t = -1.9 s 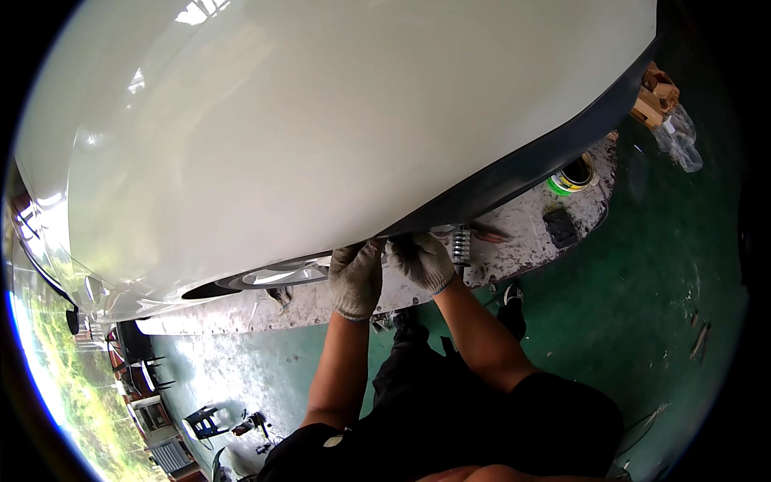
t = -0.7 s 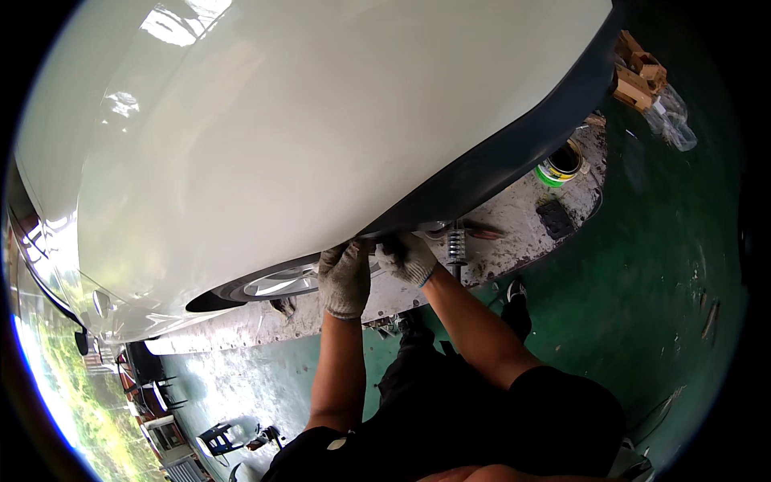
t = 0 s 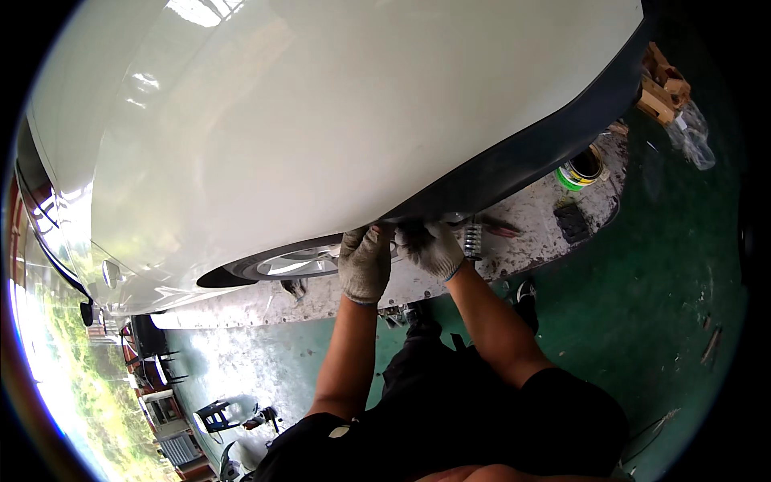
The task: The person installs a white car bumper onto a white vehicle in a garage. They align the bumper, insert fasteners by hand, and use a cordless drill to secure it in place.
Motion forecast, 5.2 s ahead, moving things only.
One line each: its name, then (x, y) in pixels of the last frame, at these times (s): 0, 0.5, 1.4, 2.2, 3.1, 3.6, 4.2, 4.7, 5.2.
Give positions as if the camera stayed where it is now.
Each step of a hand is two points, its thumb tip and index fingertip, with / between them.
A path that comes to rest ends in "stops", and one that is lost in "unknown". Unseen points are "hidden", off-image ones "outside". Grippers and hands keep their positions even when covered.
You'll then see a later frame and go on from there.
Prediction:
dark blue-grey car bumper: (548, 145) (542, 149) (566, 133) (563, 141) (555, 141) stops
left hand: (375, 228)/(379, 211) (368, 228)/(369, 208) (357, 229)/(370, 201) (364, 231)/(376, 214) (365, 228)/(371, 205) (356, 225)/(372, 202) stops
right hand: (424, 206)/(409, 208) (417, 217)/(406, 211) (418, 219)/(403, 220) (425, 214)/(406, 213) (419, 204)/(403, 215) (418, 214)/(405, 213) (423, 206)/(407, 210) (418, 206)/(403, 211) (406, 212)/(401, 224)

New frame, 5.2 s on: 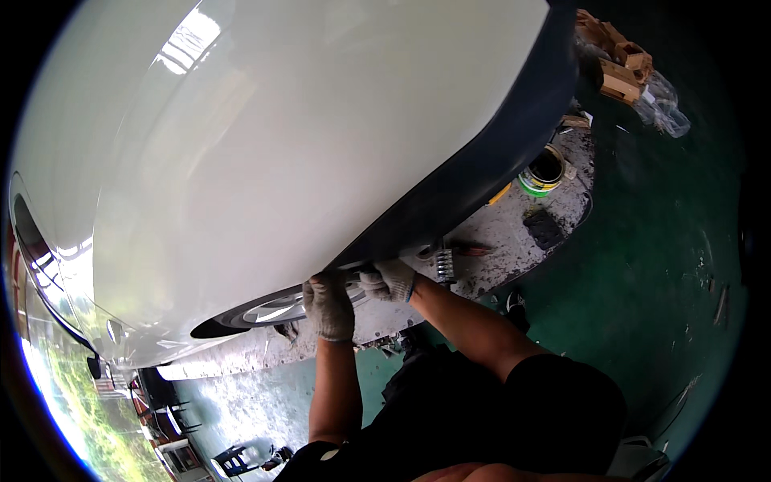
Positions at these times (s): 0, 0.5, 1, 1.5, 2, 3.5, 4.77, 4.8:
dark blue-grey car bumper: (494, 157) (497, 142) (522, 136) (529, 109) (534, 78) (530, 103) (547, 71) (549, 67)
teal-handled screwdriver: hidden hidden hidden (493, 234) (479, 228) (450, 240) (515, 180) (517, 175)
left hand: (312, 277)/(325, 261) (303, 286)/(312, 245) (319, 276)/(333, 268) (346, 283)/(322, 282) (400, 205)/(399, 233) (406, 196)/(413, 225) (412, 192)/(445, 204) (413, 191)/(446, 203)
right hand: (364, 256)/(360, 267) (351, 259)/(350, 270) (394, 262)/(396, 273) (489, 251)/(490, 242) (485, 243)/(483, 223) (450, 254)/(457, 230) (509, 190)/(515, 174) (511, 187)/(517, 171)

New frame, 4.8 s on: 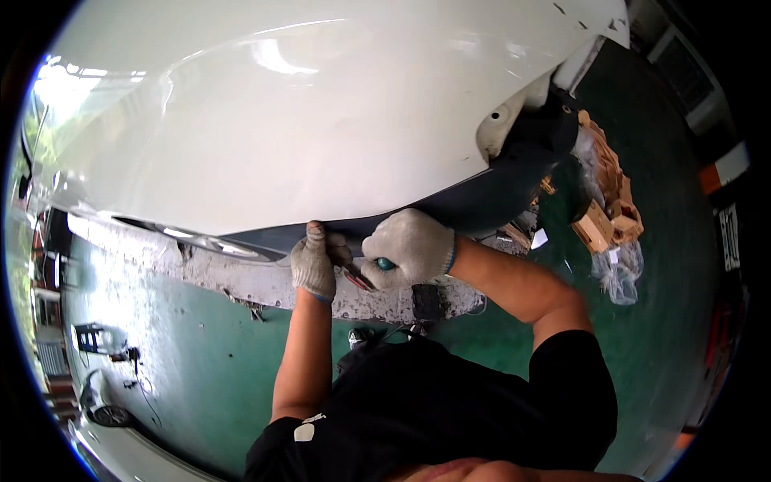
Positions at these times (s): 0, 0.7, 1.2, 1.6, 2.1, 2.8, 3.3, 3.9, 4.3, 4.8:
dark blue-grey car bumper: (488, 196) (425, 210) (435, 215) (320, 221) (454, 217) (452, 201) (426, 168) (488, 175) (530, 162) (518, 159)
teal-handled screwdriver: (384, 263) (424, 247) (327, 281) (308, 298) (308, 319) (508, 318) (537, 308) (553, 323) (555, 317) (573, 271)
left hand: (312, 221)/(336, 242) (319, 216)/(373, 236) (344, 210)/(372, 231) (351, 212)/(389, 245) (363, 214)/(397, 243) (308, 217)/(357, 233) (300, 215)/(333, 226) (468, 196)/(456, 183) (570, 161)/(560, 129) (553, 108)/(543, 91)
right hand: (373, 268)/(386, 260) (407, 247)/(417, 245) (313, 292)/(318, 284) (285, 318)/(296, 301) (288, 304)/(298, 293) (519, 287)/(520, 289) (543, 284)/(544, 289) (563, 304)/(557, 309) (569, 298)/(561, 301) (572, 248)/(572, 253)

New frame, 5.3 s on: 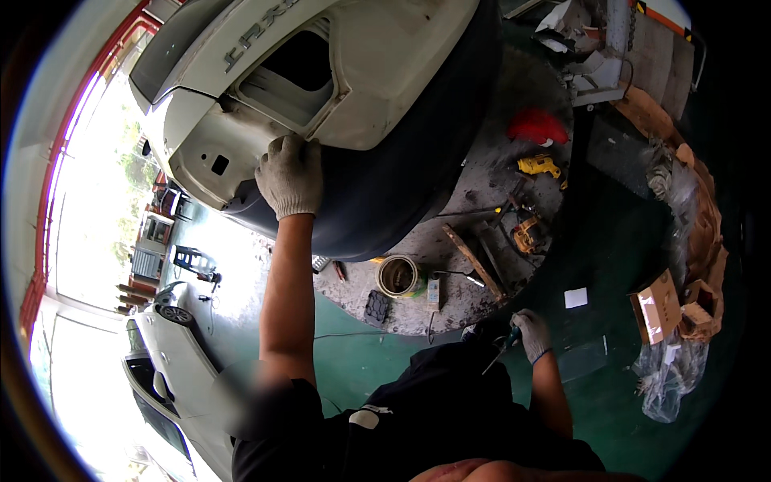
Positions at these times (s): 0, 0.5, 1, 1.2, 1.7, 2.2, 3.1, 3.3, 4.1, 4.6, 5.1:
dark blue-grey car bumper: (373, 199) (349, 215) (316, 214) (317, 218) (366, 208) (350, 197) (322, 212) (313, 217) (317, 214) (330, 209) (329, 217)
teal-handled screwdriver: (506, 345) (538, 299) (508, 265) (517, 256) (547, 264) (525, 234) (344, 182) (306, 171) (316, 188) (377, 187) (381, 167)
left hand: (313, 142)/(301, 146) (322, 145)/(310, 146) (326, 147)/(306, 143) (327, 144)/(305, 138) (325, 140)/(306, 142) (210, 219)/(219, 221) (226, 214)/(241, 217) (228, 214)/(244, 217) (232, 210)/(248, 215) (225, 216)/(243, 219) (228, 220)/(247, 229)
right hand: (516, 315)/(515, 322) (543, 274)/(541, 280) (503, 239)/(501, 246) (512, 232)/(509, 238) (540, 239)/(540, 244) (518, 207)/(516, 213) (340, 187)/(324, 167) (313, 174)/(294, 147) (323, 190)/(295, 151) (373, 191)/(365, 154) (377, 172)/(373, 157)

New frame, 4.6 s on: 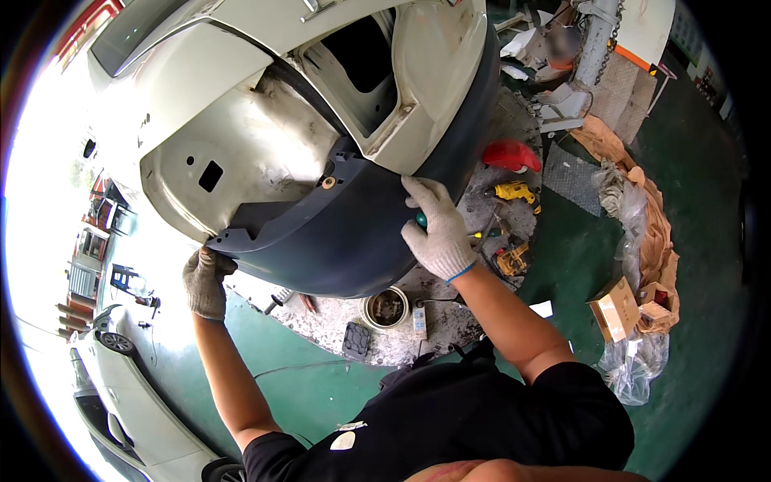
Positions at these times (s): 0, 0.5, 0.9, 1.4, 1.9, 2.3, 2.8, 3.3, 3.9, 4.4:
dark blue-grey car bumper: (343, 241) (346, 255) (355, 245) (367, 236) (369, 240) (372, 264) (378, 259) (352, 225) stops
teal-handled screwdriver: (422, 221) (423, 194) (425, 192) (440, 186) (441, 187) (451, 223) (461, 260) (468, 291) (449, 335) (458, 320)
left hand: (203, 248)/(222, 250) (210, 254)/(229, 264) (214, 248)/(234, 257) (227, 238)/(243, 247) (234, 237)/(244, 256) (234, 250)/(234, 269) (239, 247)/(235, 264) (247, 273)/(253, 270) (343, 418)/(342, 424) (373, 394)/(369, 398)
right hand: (410, 223)/(407, 180) (412, 201)/(413, 184) (418, 195)/(419, 179) (433, 187)/(434, 170) (440, 185)/(437, 171) (436, 183)/(443, 162) (439, 178)/(451, 153) (478, 260)/(477, 251) (462, 322)/(463, 324) (477, 322)/(476, 326)

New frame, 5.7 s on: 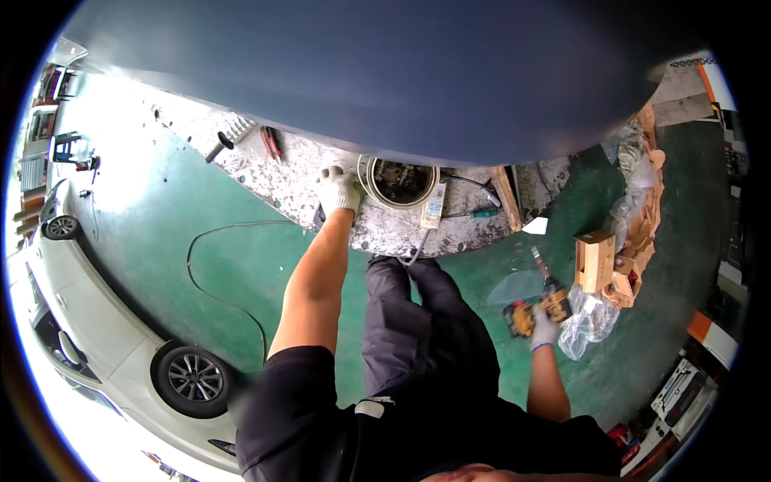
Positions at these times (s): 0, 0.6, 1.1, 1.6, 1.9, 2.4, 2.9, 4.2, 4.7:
yellow and black cordless drill: (545, 306) (520, 324) (523, 311) (520, 289) (523, 321) (468, 365) (357, 402) (429, 439) (448, 425)
small metal screw: hidden hidden hidden hidden hidden (179, 315) (105, 311) outside (301, 466)
left hand: (354, 181)/(352, 177) (361, 195)/(359, 185) (365, 188)/(364, 188) (355, 247)/(361, 243) (316, 273)/(320, 237) (164, 326)/(169, 277) (108, 318)/(103, 306) outside outside/(226, 418)
right hand: (539, 306)/(546, 301) (510, 331)/(512, 329) (515, 314)/(516, 315) (501, 290)/(506, 269) (485, 305)/(491, 263) (429, 308)/(424, 285) (337, 343)/(356, 316) (389, 399)/(408, 383) (401, 396)/(419, 379)

